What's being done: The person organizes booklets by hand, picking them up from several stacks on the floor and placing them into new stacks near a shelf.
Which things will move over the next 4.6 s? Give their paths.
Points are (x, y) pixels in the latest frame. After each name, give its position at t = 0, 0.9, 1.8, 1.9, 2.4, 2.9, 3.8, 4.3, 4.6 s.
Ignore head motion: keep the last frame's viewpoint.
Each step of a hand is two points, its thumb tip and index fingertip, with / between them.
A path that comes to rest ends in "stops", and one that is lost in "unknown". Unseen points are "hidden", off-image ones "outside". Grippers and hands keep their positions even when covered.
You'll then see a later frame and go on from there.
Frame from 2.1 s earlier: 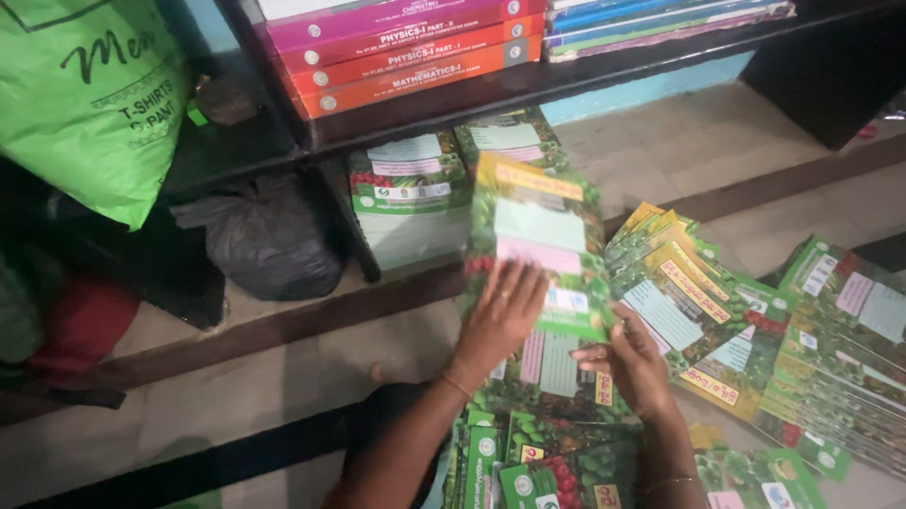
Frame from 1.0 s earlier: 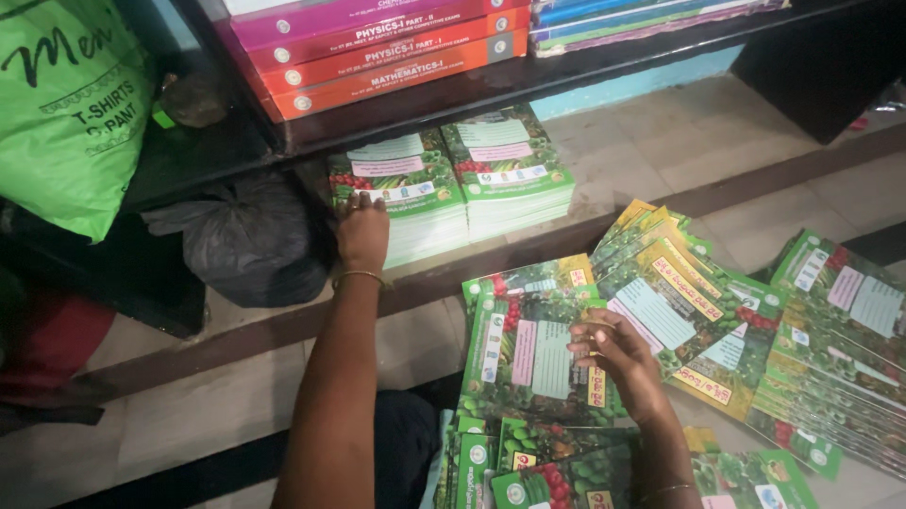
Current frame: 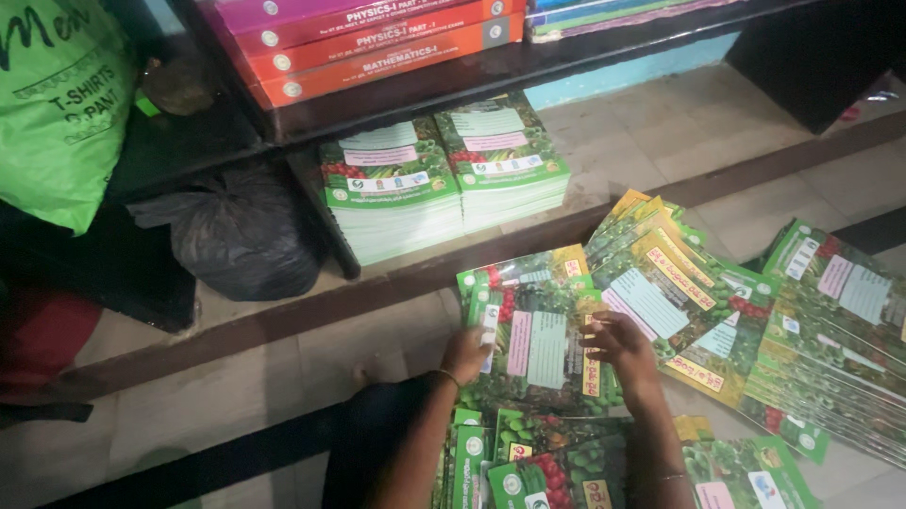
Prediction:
green farmer diary booklet: (538, 348) (552, 323) (564, 293) (565, 295) (569, 282) (511, 274) (530, 293) (590, 258) (526, 211)
left hand: (498, 342)/(493, 328) (493, 329)/(493, 314) (523, 371)/(543, 359) (526, 365)/(538, 352) (512, 330)/(494, 290) (485, 327)/(492, 295) (500, 322)/(499, 309) (573, 331)/(597, 302) (514, 239)/(529, 221)
right hand: (597, 329)/(594, 320) (557, 370)/(566, 347) (592, 327)/(599, 314) (594, 325)/(603, 309) (610, 321)/(611, 306) (555, 356)/(545, 332) (595, 329)/(595, 325) (630, 313)/(632, 302) (630, 310)/(621, 288)

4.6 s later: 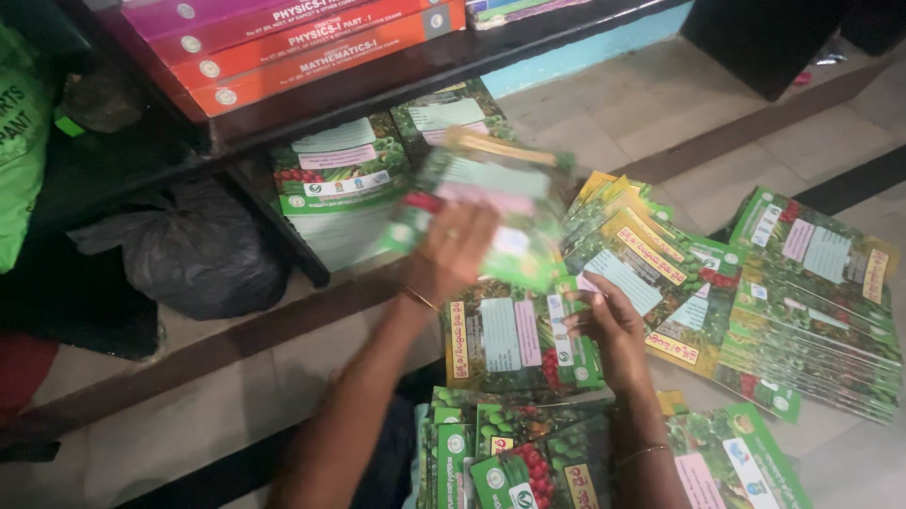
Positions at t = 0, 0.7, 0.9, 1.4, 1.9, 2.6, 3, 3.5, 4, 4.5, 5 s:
green farmer diary booklet: (484, 206) (347, 159) (344, 157) (341, 158) (343, 160) (342, 148) stops
green farmer diary booklet: (521, 336) (521, 336) (521, 336) (521, 336) (521, 336) (521, 336) (515, 325) (514, 320) (546, 303) (538, 298) (538, 290)
left hand: (476, 235)/(490, 216) (345, 211)/(336, 188) (337, 207)/(324, 189) (332, 208)/(314, 188) (332, 211)/(317, 189) (521, 353)/(519, 335) (487, 338)/(456, 325) (484, 337)/(456, 329) (477, 327)/(476, 308) (457, 321)/(457, 309) (471, 319)/(439, 307)
right hand: (597, 298)/(588, 276) (571, 310)/(565, 291) (572, 311)/(566, 292) (568, 315)/(562, 295) (567, 319)/(561, 298) (614, 302)/(612, 292) (583, 306)/(598, 294) (548, 347)/(565, 326) (554, 332)/(591, 290) (607, 306)/(625, 298) (612, 296)/(615, 289)

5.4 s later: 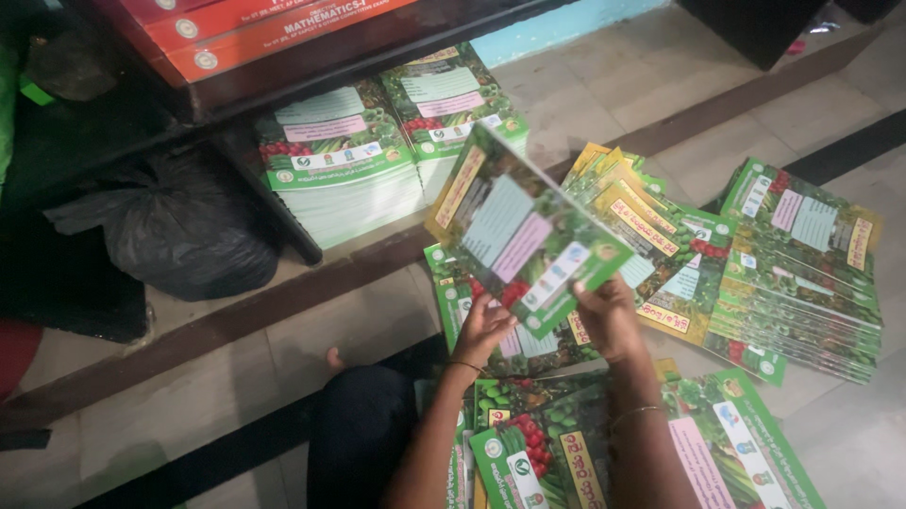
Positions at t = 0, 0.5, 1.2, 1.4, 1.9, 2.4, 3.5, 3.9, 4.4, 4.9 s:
green farmer diary booklet: (524, 230) (503, 221) (544, 253) (543, 257) (536, 174) (342, 144) (334, 124) (333, 124) (335, 125) (333, 134)
left hand: (514, 320)/(499, 290) (458, 299)/(443, 277) (535, 334)/(498, 277) (549, 355)/(552, 300) (517, 232)/(540, 218) (355, 227)/(336, 170) (347, 194)/(315, 149) (349, 189)/(317, 147) (355, 182)/(325, 140) (483, 250)/(474, 219)
right hand: (577, 284)/(583, 260) (589, 277)/(594, 266) (581, 281)/(580, 267) (585, 280)/(587, 260) (642, 257)/(614, 244) (624, 258)/(609, 244) (614, 262)/(603, 248) (614, 261)/(602, 247) (612, 262)/(601, 248) (607, 253)/(596, 249)

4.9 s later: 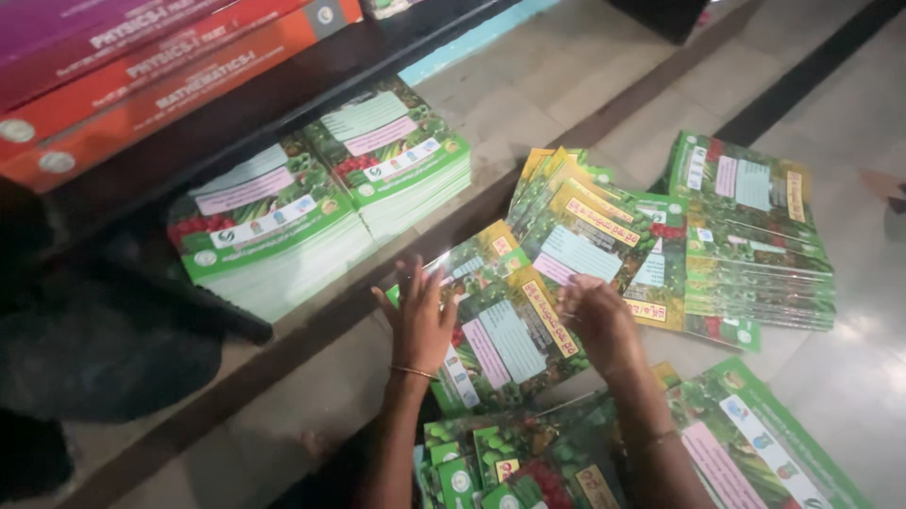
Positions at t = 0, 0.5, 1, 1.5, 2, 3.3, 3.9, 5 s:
green farmer diary booklet: (507, 339) (507, 339) (505, 347) (462, 225) (458, 207) (448, 166) (407, 157) (370, 139)
left hand: (454, 298)/(439, 266) (480, 299)/(478, 277) (472, 315)/(473, 294) (437, 254)/(435, 248) (422, 257)/(411, 242) (369, 230)/(360, 207) (381, 235)/(375, 219) (404, 250)/(398, 235)
right hand: (584, 282)/(571, 279) (567, 252)/(560, 249) (524, 306)/(536, 274) (541, 261)/(570, 238) (529, 262)/(523, 254) (495, 228)/(499, 195) (402, 185)/(426, 178) (466, 234)/(485, 194)

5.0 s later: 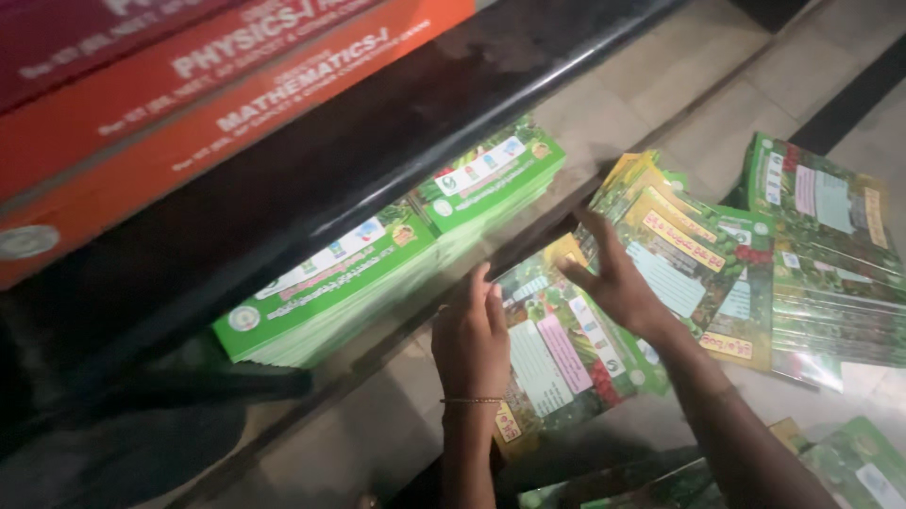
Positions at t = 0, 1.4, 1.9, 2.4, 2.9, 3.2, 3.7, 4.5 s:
green farmer diary booklet: (559, 359) (563, 338) (609, 299) (626, 271) (656, 344) (587, 333) (607, 269) (501, 200)
left hand: (497, 290)/(484, 267) (520, 308)/(513, 302) (589, 325)/(578, 334) (580, 315)/(580, 307) (576, 315)/(581, 282) (560, 316)/(580, 283) (530, 303)/(518, 297) (485, 273)/(454, 248)
right hand: (561, 265)/(581, 213) (601, 298)/(609, 272) (675, 271)/(639, 257) (730, 251)/(710, 235) (634, 257)/(627, 250) (622, 267)/(624, 257) (670, 256)/(672, 238) (586, 293)/(583, 250)

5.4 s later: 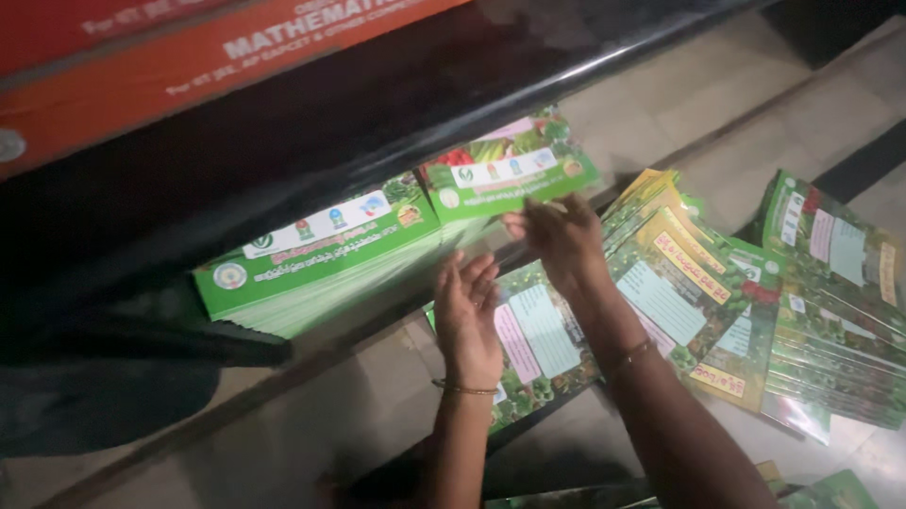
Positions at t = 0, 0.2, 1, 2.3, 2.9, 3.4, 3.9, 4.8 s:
green farmer diary booklet: (507, 158) (500, 153) (485, 149) (465, 130) (465, 130) (465, 130) (465, 130) hidden
green farmer diary booklet: (535, 335) (535, 335) (535, 335) (535, 335) (529, 321) (601, 298) (613, 292) (554, 172)
left hand: (451, 267)/(461, 252) (452, 266)/(461, 249) (459, 263)/(464, 247) (491, 274)/(492, 263) (500, 272)/(502, 266) (511, 276)/(506, 268) (545, 330)/(521, 309) (493, 272)/(480, 249)
right hand: (545, 200)/(539, 196) (540, 187)/(532, 180) (533, 186)/(535, 191) (580, 357)/(602, 306) (583, 344)/(584, 318) (622, 303)/(614, 294) (649, 299)/(645, 281) (594, 304)/(588, 283)

